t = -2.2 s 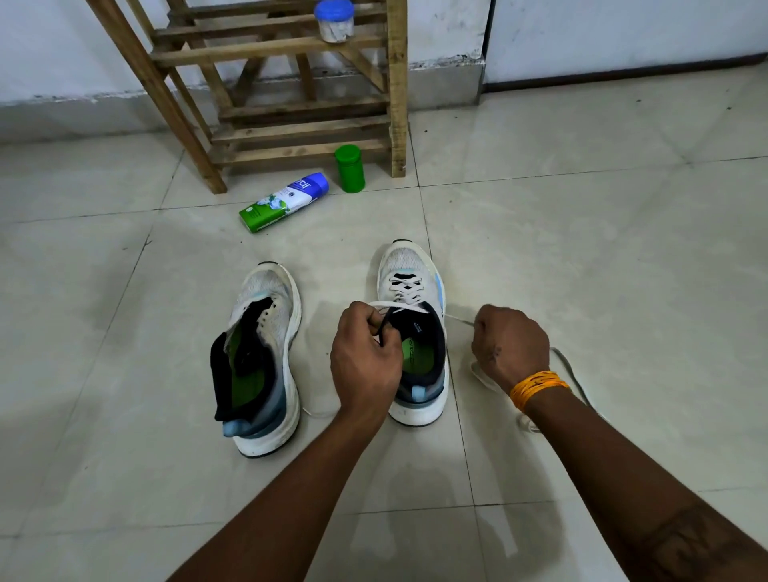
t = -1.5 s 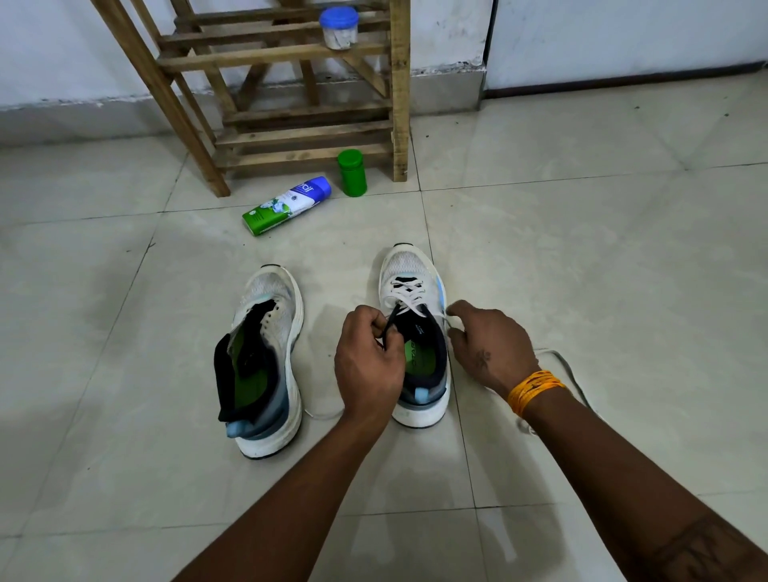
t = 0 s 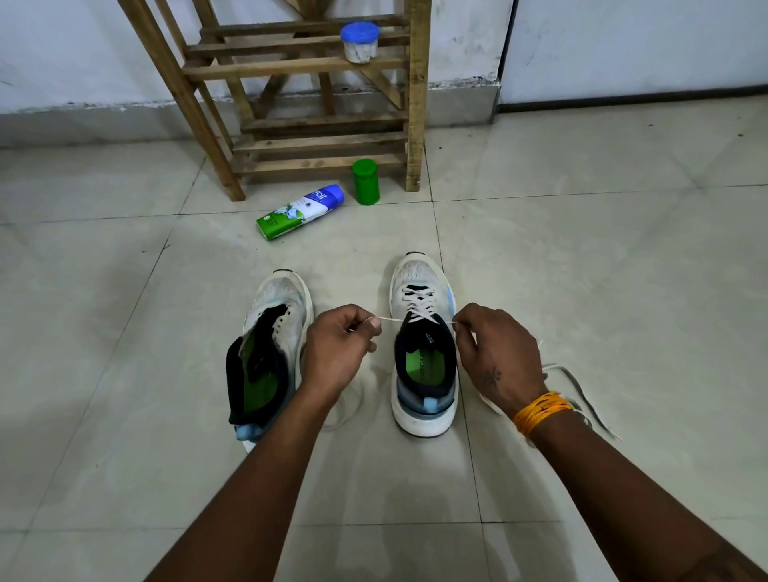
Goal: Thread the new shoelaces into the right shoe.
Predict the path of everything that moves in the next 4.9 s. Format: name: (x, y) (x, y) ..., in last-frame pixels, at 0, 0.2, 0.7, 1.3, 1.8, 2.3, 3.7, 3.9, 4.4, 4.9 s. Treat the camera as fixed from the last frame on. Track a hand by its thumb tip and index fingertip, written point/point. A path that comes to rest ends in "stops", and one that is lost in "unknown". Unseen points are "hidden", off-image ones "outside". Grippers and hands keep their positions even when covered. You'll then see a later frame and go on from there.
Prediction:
white shoelace: (420, 308) (419, 307) (421, 300) (420, 301) (416, 292) (427, 296) (427, 298) (417, 301) (422, 300) (425, 309)
left hand: (376, 322)/(378, 330) (377, 317)/(382, 316) (385, 265)/(410, 256) (357, 237)/(340, 273) (416, 236)/(405, 275) (413, 294)/(419, 289) (410, 283)/(409, 290) (410, 283)/(404, 283) (362, 297)/(358, 310) (399, 317)/(415, 304)
right hand: (464, 325)/(461, 329) (464, 315)/(458, 310) (460, 263)/(437, 257) (451, 250)/(461, 244) (401, 280)/(416, 295) (424, 278)/(426, 300) (446, 266)/(456, 280) (425, 289)/(432, 294) (478, 286)/(481, 302) (440, 322)/(442, 323)

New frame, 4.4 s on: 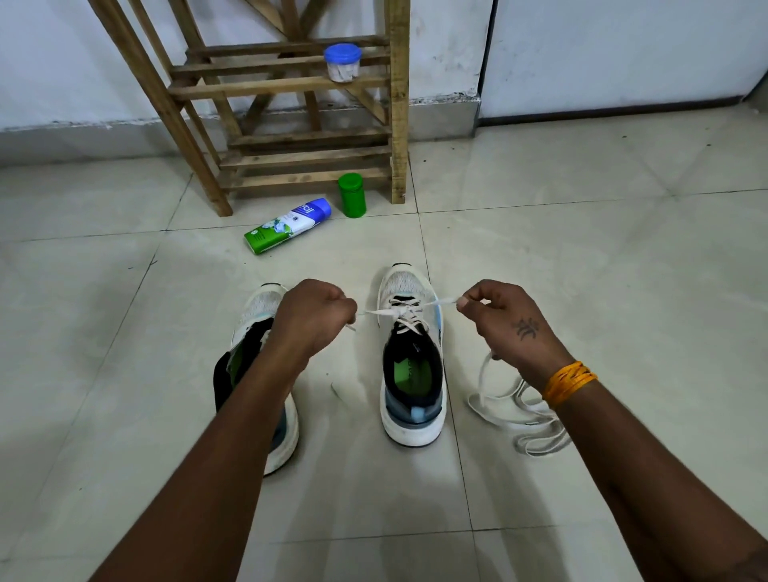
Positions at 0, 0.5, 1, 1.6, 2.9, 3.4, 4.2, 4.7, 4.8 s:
white shoelace: (408, 312) (411, 320) (407, 326) (406, 322) (405, 311) (403, 285) (402, 265) (398, 266) (400, 273)
left hand: (349, 310)/(345, 323) (386, 328)/(401, 315) (361, 337)/(367, 333) (411, 339)/(388, 333) (364, 277)/(378, 275) (374, 182)/(390, 201) (394, 141)/(399, 141) (393, 133)/(396, 136) (386, 144)/(389, 151)
right hand: (462, 297)/(465, 312) (426, 333)/(428, 334) (448, 331)/(450, 331) (412, 339)/(429, 336) (441, 270)/(432, 275) (443, 188)/(433, 208) (423, 129)/(421, 135) (416, 121)/(411, 128) (424, 136)/(422, 143)

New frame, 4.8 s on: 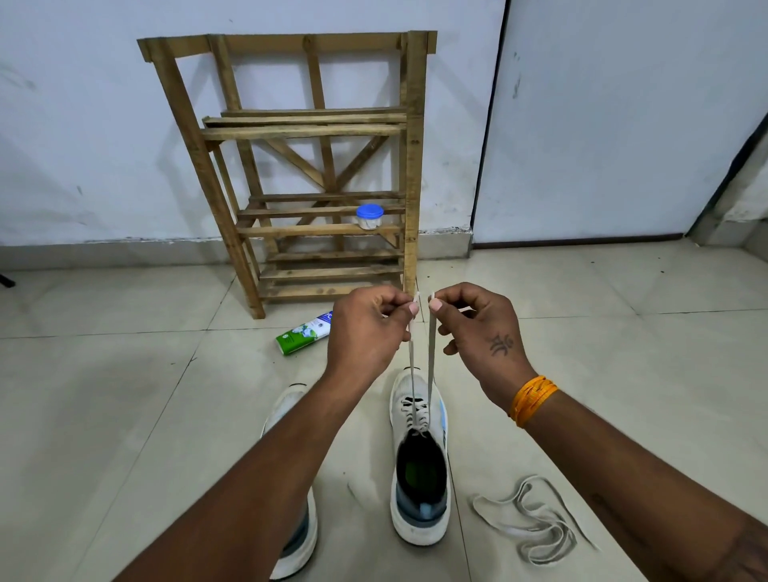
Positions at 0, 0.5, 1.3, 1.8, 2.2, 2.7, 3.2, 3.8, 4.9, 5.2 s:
white shoelace: (419, 394) (418, 419) (421, 424) (413, 425) (419, 427) stops
left hand: (409, 303)/(411, 308) (376, 404)/(376, 411) (417, 409)/(402, 424) (397, 413)/(391, 421) (378, 404)/(384, 406) (389, 408)/(379, 424) (401, 411)/(401, 431) (423, 398)/(415, 423) (418, 423)/(419, 428) (419, 423)/(422, 421)
right hand: (435, 301)/(434, 306) (456, 400)/(454, 405) (444, 444)/(452, 457) (430, 445)/(442, 451) (461, 412)/(457, 412) (439, 410)/(433, 401) (443, 409)/(439, 399) (429, 405)/(428, 408) (429, 421)/(433, 409) (434, 418)/(434, 414)

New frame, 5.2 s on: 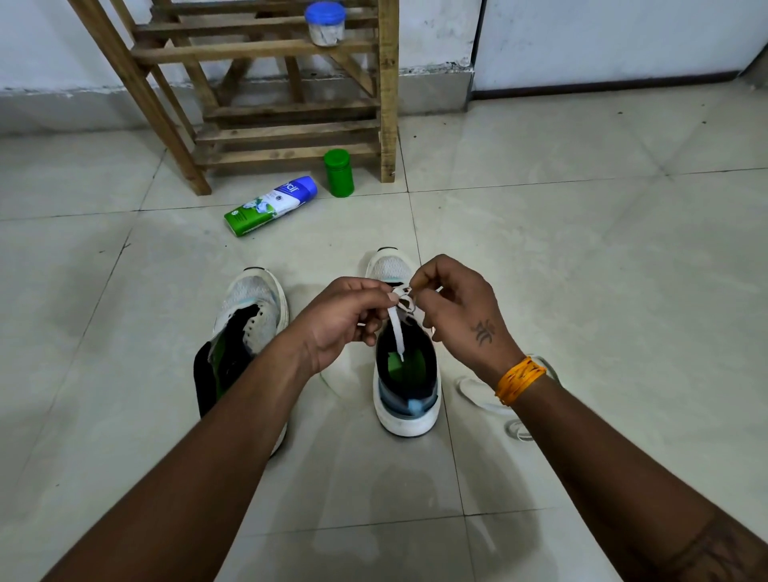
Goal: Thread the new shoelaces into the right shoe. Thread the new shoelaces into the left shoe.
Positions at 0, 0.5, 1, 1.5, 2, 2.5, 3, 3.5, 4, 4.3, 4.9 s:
white shoelace: (502, 403) (502, 403) (502, 403) (502, 403) (502, 403) (502, 403) (502, 403) (544, 404) (536, 404) (554, 356) (335, 107)
left hand: (398, 303)/(401, 301) (365, 310)/(388, 306) (353, 315)/(366, 316) (385, 312)/(393, 294) (393, 312)/(395, 310) (382, 308)/(388, 306) (384, 291)/(403, 273) (506, 394)/(508, 370) (512, 398)/(515, 394) (522, 339)/(522, 338) (344, 154)/(347, 145)
right hand: (417, 296)/(417, 291) (433, 307)/(431, 308) (450, 323)/(445, 322) (412, 318)/(426, 299) (386, 332)/(396, 299) (406, 312)/(412, 309) (450, 309)/(445, 312) (519, 395)/(538, 360) (528, 398)/(534, 400) (539, 346)/(542, 346) (360, 136)/(364, 134)

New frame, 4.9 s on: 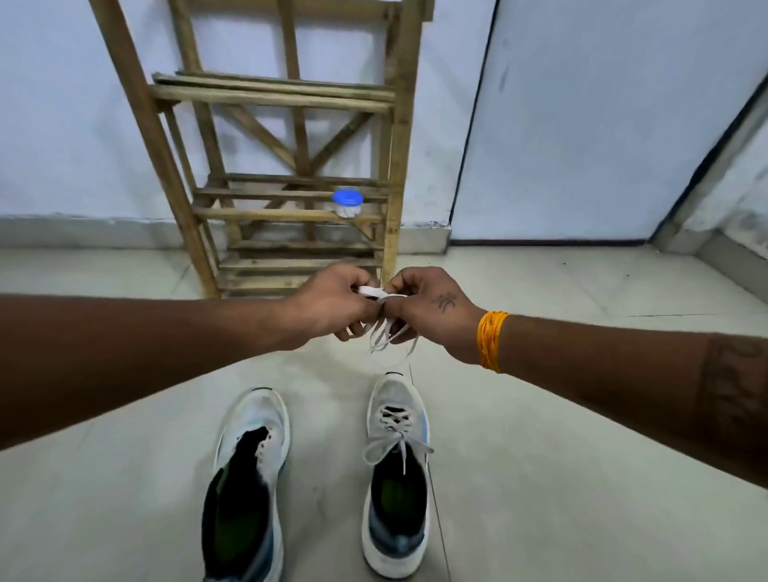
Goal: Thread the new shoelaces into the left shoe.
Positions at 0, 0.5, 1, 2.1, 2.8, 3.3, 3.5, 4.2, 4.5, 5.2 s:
white sneaker with green insole: (246, 490) (246, 490) (246, 490) (246, 490) (236, 520) (236, 533) (227, 537) (226, 533) (222, 532) (218, 528)
white shoelace: (388, 317) (300, 398) (274, 417) (242, 460) (258, 453) (256, 469) (259, 469) (266, 466) (262, 465) (251, 469)
left hand: (369, 315)/(372, 311) (330, 375)/(333, 374) (295, 410)/(298, 424) (245, 412)/(237, 416) (229, 463)/(229, 465) (215, 473)/(217, 478) (206, 475)/(221, 474) (216, 469)/(223, 464) (222, 473)/(225, 464) (221, 459)/(227, 459)
right hand: (383, 306)/(386, 305) (335, 385)/(331, 379) (325, 400)/(327, 396) (283, 421)/(274, 426) (254, 450)/(253, 452) (242, 467)/(239, 473) (235, 468)/(236, 478) (244, 460)/(241, 466) (241, 460)/(239, 465) (238, 460)/(233, 462)

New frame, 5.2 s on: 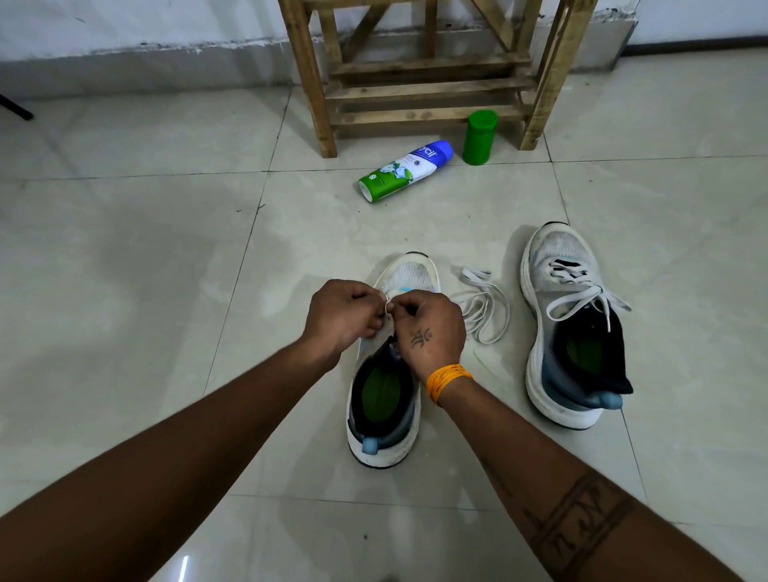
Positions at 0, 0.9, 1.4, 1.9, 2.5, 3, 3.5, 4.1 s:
white shoelace: (480, 304) (471, 305) (467, 303) (467, 306) (450, 301) (448, 304) (416, 296) (414, 295)
left hand: (380, 301)/(386, 301) (314, 318)/(320, 322) (312, 318)/(311, 317) (319, 313)/(317, 312) (300, 323)/(299, 322) (300, 321)/(304, 317) (299, 330)/(298, 325) (328, 320)/(329, 323)
right hand: (396, 304)/(389, 305) (414, 332)/(409, 321) (412, 326)/(407, 318) (415, 327)/(410, 317) (419, 328)/(411, 318) (422, 329)/(411, 319) (421, 330)/(411, 321) (412, 328)/(407, 319)

